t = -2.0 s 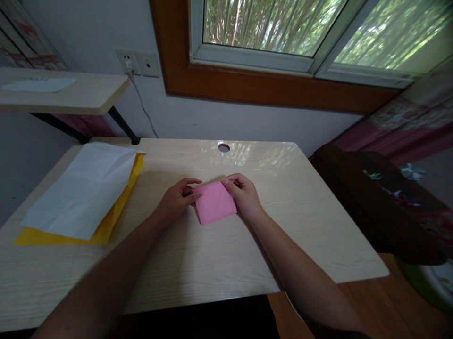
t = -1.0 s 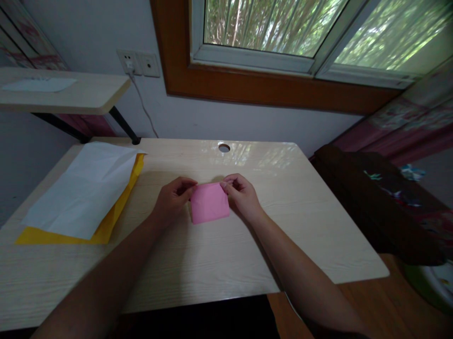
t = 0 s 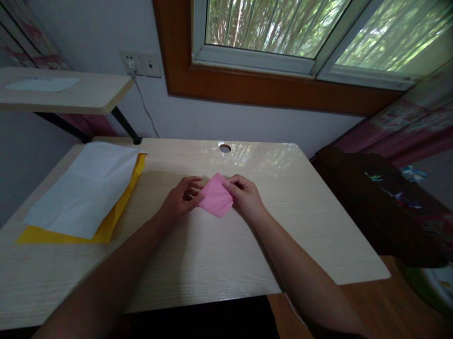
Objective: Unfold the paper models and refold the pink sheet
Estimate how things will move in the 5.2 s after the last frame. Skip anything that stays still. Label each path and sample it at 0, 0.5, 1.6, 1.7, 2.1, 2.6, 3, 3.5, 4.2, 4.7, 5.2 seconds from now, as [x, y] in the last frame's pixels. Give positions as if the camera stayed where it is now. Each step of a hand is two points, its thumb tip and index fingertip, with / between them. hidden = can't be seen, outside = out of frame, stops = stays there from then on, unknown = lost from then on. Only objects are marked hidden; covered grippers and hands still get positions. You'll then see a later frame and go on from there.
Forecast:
pink paper sheet: [216, 196] [217, 192] [204, 201] [205, 203] [206, 202] [210, 198] [211, 194] [213, 192] [215, 190] [215, 189] [218, 187]
left hand: [203, 198]/[201, 182] [205, 203]/[201, 187] [199, 189]/[195, 196] [200, 190]/[197, 198] [200, 188]/[199, 193] [198, 185]/[199, 187] [200, 187]/[201, 189] [200, 190]/[202, 189] [200, 191]/[201, 191] [205, 194]/[205, 197] [204, 193]/[200, 195]
right hand: [224, 184]/[224, 186] [228, 180]/[229, 183] [214, 193]/[215, 195] [214, 194]/[214, 196] [216, 191]/[218, 199] [220, 187]/[220, 194] [222, 185]/[222, 192] [224, 184]/[224, 190] [226, 181]/[227, 189] [226, 181]/[226, 188] [230, 179]/[230, 186]

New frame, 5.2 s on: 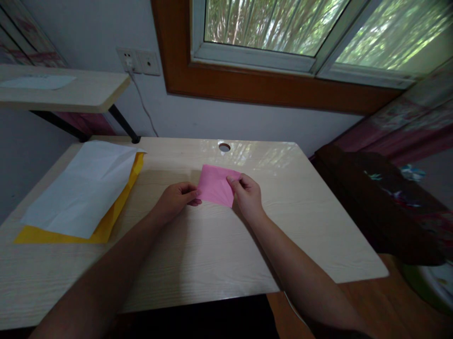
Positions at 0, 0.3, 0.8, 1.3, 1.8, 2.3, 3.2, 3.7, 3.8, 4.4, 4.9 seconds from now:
pink paper sheet: [217, 186] [220, 183] [224, 177] [206, 181] [209, 172] [211, 170] [201, 199] [199, 208] [199, 207] [197, 201] [197, 201]
left hand: [203, 192]/[199, 194] [201, 192]/[197, 189] [195, 183]/[195, 178] [201, 191]/[200, 187] [196, 184]/[193, 184] [197, 184]/[193, 189] [195, 186]/[196, 180] [197, 187]/[196, 188] [196, 186]/[195, 188] [189, 182]/[188, 185] [189, 182]/[188, 185]
right hand: [229, 178]/[229, 185] [232, 176]/[232, 185] [237, 173]/[236, 180] [216, 188]/[216, 187] [219, 185]/[220, 187] [221, 183]/[222, 185] [215, 197]/[219, 204] [214, 202]/[219, 208] [215, 199]/[219, 206] [218, 191]/[219, 195] [220, 190]/[220, 194]

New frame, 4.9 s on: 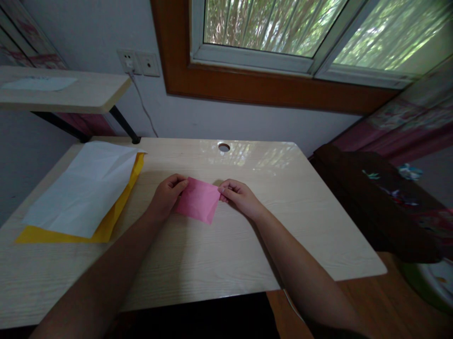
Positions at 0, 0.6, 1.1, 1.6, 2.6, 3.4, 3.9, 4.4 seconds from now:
pink paper sheet: [197, 201] [203, 202] [205, 199] [206, 199] [208, 190] [206, 192] [207, 207] [207, 215]
left hand: [190, 182]/[189, 184] [195, 183]/[193, 185] [194, 182]/[193, 182] [194, 182]/[193, 183] [196, 188]/[200, 181] [193, 183]/[192, 189] [199, 191]/[197, 198] [202, 196]/[200, 203]
right hand: [220, 189]/[220, 193] [221, 187]/[222, 192] [220, 187]/[220, 190] [222, 187]/[222, 190] [228, 180]/[224, 172] [222, 188]/[222, 196] [216, 195]/[216, 188] [213, 198]/[212, 192]

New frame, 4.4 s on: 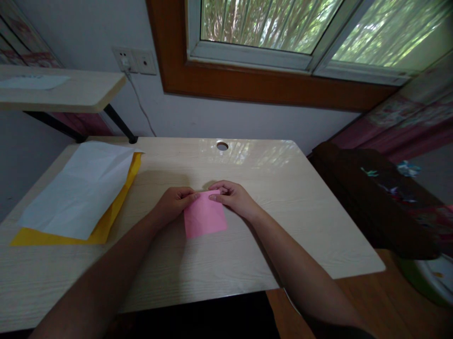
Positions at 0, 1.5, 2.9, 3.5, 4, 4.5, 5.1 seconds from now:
pink paper sheet: [205, 215] [204, 219] [203, 211] [206, 207] [204, 204] [206, 198] [209, 185]
left hand: [199, 195]/[197, 203] [201, 198]/[197, 207] [197, 193]/[194, 202] [194, 189]/[192, 198] [191, 185]/[190, 193] [192, 184]/[193, 189] [193, 185]/[193, 189]
right hand: [210, 198]/[210, 191] [210, 197]/[207, 197] [215, 191]/[213, 192] [218, 188]/[219, 193] [219, 186]/[220, 191] unknown

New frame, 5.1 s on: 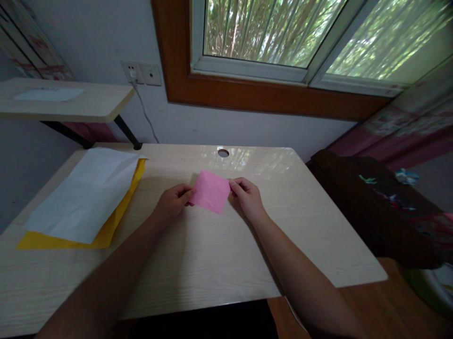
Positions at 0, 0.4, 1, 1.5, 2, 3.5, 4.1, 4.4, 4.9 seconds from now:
left hand: [195, 191]/[195, 195] [193, 187]/[190, 189] [191, 187]/[188, 180] [190, 187]/[188, 178] [200, 202]/[198, 179] [191, 189]/[196, 180] [188, 184]/[192, 185] stops
right hand: [231, 183]/[229, 188] [229, 183]/[227, 187] [231, 181]/[229, 187] [232, 182]/[229, 187] [230, 183]/[228, 188] [227, 186]/[225, 192] [226, 186]/[225, 196] [221, 190]/[221, 197] [219, 192]/[221, 198]

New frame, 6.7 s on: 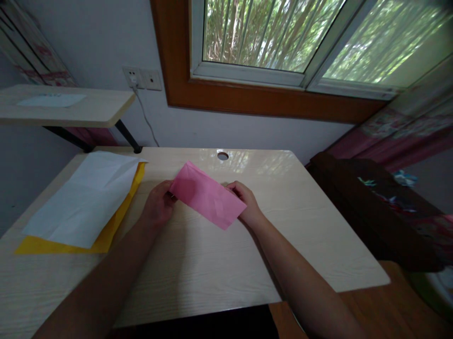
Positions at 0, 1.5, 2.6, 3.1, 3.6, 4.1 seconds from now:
pink paper sheet: [207, 196] [207, 195] [201, 205] [199, 195] [199, 192] [206, 198]
left hand: [173, 183]/[175, 187] [198, 200]/[192, 186] [198, 205]/[187, 175] [190, 188]/[185, 178] [183, 185]/[175, 176] [188, 187]/[186, 184]
right hand: [225, 190]/[226, 193] [221, 199]/[221, 201] [215, 211]/[211, 209] [228, 194]/[227, 196] [231, 185]/[233, 182] [229, 188]/[227, 189]

